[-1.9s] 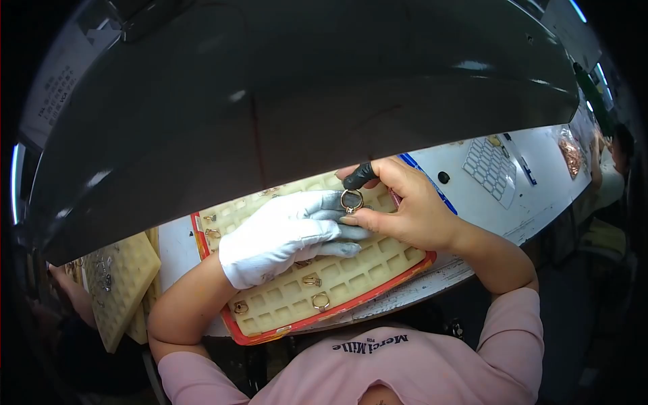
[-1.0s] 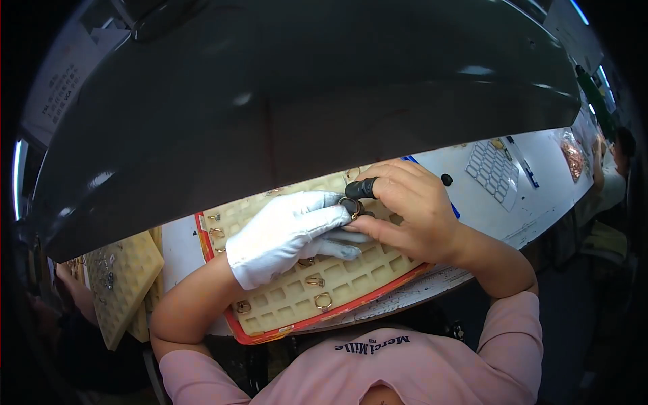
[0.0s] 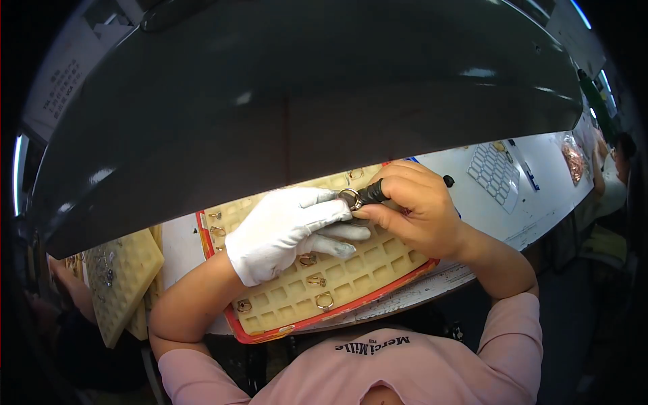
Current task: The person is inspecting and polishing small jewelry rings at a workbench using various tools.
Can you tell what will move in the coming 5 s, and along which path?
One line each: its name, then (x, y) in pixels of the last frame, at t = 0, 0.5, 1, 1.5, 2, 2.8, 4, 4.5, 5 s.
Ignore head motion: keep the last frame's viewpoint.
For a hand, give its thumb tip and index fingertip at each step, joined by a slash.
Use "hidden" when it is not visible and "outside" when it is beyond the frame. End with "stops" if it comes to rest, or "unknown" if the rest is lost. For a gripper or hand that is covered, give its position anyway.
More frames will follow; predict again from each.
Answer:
gold ring with stone: (349, 199) (352, 208) (357, 203) (357, 211) (350, 207) (347, 198) (359, 208) stops
left hand: (344, 199)/(357, 203) (347, 210)/(357, 215) (353, 231)/(362, 213) (361, 226)/(357, 220) (344, 214)/(347, 203) (338, 212)/(336, 195) (331, 216)/(337, 205) stops
right hand: (362, 215)/(381, 206) (361, 224)/(357, 195) (357, 223)/(370, 193) (363, 225)/(366, 196) (374, 209)/(384, 206) (377, 206)/(385, 202) (366, 220)/(376, 200) (366, 216)/(377, 201) (368, 211)/(372, 202)

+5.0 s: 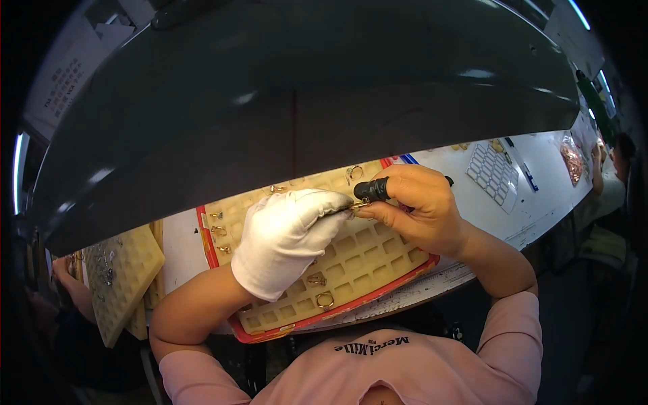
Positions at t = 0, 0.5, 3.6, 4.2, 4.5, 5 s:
gold ring with stone: (358, 205) (352, 155) hidden hidden hidden hidden
left hand: (335, 215)/(341, 202) (335, 193)/(330, 175) (363, 222)/(358, 229) (353, 217)/(344, 211) (363, 225)/(355, 218) (356, 224)/(348, 215)
right hand: (368, 211)/(373, 202) (359, 160)/(368, 156) (368, 213)/(377, 204) (368, 214)/(378, 210) (374, 210)/(382, 206) (372, 210)/(376, 203)

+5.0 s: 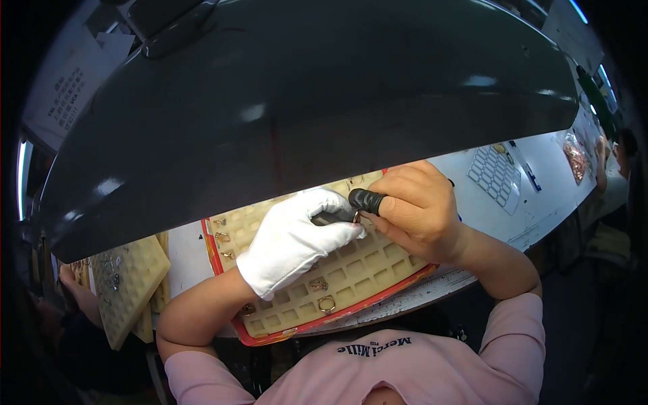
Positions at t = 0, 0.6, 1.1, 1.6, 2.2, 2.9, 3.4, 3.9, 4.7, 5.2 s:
gold ring with stone: (356, 217) (358, 216) (358, 209) (353, 206) (352, 219) (353, 213) (353, 209) (357, 207) (357, 214) (351, 201)
left hand: (356, 228)/(349, 219) (356, 227)/(351, 219) (357, 224)/(342, 202) (347, 224)/(348, 212) (357, 235)/(351, 226) (363, 208)/(355, 225) (358, 221)/(357, 212) (356, 222)/(352, 219) (357, 233)/(356, 225) (342, 211)/(347, 201)
right hand: (372, 215)/(376, 208) (362, 217)/(368, 228) (365, 209)/(380, 208) (369, 202)/(387, 214) (370, 215)/(370, 207) (367, 225)/(369, 216) (367, 210)/(376, 205) (365, 210)/(372, 203) (366, 211)/(375, 205) (366, 213)/(385, 208)

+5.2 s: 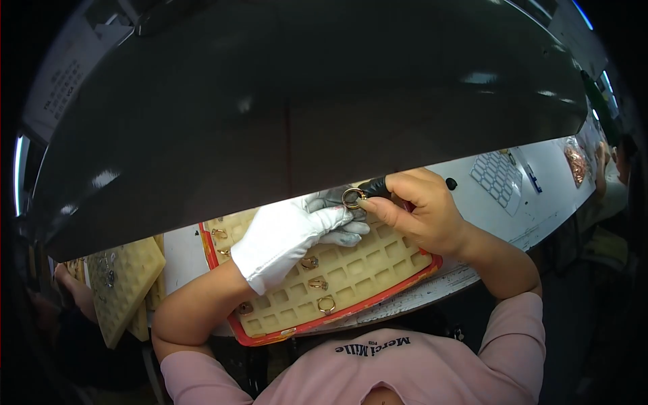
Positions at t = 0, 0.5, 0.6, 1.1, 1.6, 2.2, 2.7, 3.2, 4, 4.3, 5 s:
gold ring with stone: (353, 198) (360, 209) (360, 210) (364, 210) (366, 207) (365, 212) (356, 206) (354, 209) (353, 200) (354, 207) (358, 199)
left hand: (345, 209)/(350, 198) (349, 204)/(361, 212) (355, 206)/(364, 218) (359, 216)/(366, 221) (359, 214)/(365, 220) (358, 210)/(361, 215) (358, 220)/(370, 202) (357, 217)/(370, 205) (349, 212)/(347, 202) (345, 227)/(339, 199) (334, 215)/(340, 205)
right hand: (368, 210)/(388, 206) (368, 225)/(374, 212) (366, 230)/(369, 212) (362, 234)/(370, 199) (362, 233)/(372, 198) (365, 238)/(377, 201) (364, 232)/(374, 196) (385, 179)/(380, 181) (376, 208)/(387, 199) (375, 212)/(385, 206) (374, 209)/(380, 204)

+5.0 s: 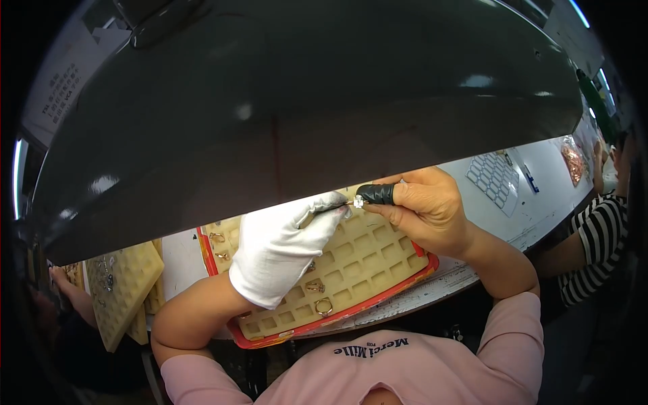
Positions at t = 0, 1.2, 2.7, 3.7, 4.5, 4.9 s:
gold ring with stone: (354, 202) (350, 206) (358, 210) (357, 212) (353, 220) (357, 209)
left hand: (330, 219)/(336, 208) (329, 219)/(335, 211) (345, 224)/(346, 211) (337, 222)/(343, 207) stops
right hand: (370, 212)/(376, 206) (375, 213)/(380, 204) (368, 219)/(383, 209) (368, 222)/(383, 209) (362, 225)/(375, 218) (370, 218)/(383, 208)

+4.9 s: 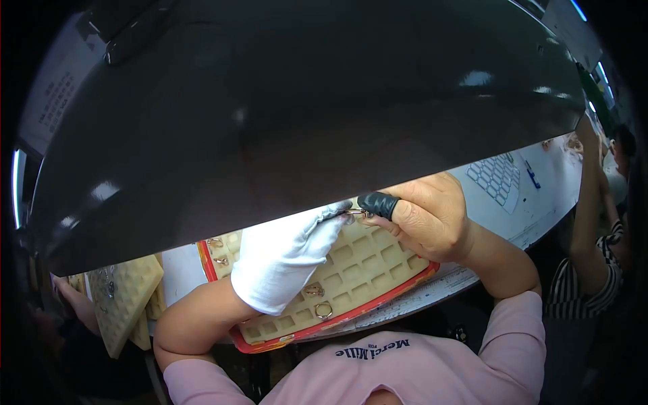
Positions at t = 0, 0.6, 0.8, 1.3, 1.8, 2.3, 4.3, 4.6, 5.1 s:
gold ring with stone: hidden hidden hidden hidden hidden hidden hidden (319, 202) (358, 218)
metal jeweler's loupe: hidden hidden hidden (384, 224) (377, 238) (373, 235) hidden (418, 148) (418, 148)
left hand: (331, 227)/(338, 215) (332, 223)/(334, 217) (331, 227)/(336, 221) (330, 237)/(342, 222) (332, 247)/(341, 221) (330, 246)/(340, 228) (203, 214)/(203, 209) (309, 216)/(303, 204) (354, 234)/(348, 221)
right hand: (370, 221)/(382, 210) (414, 141)/(434, 128) (424, 139)/(433, 131) (389, 227)/(411, 219) (381, 251)/(405, 233) (383, 242)/(401, 229) (329, 132)/(331, 116) (343, 207)/(350, 189) (374, 216)/(382, 212)

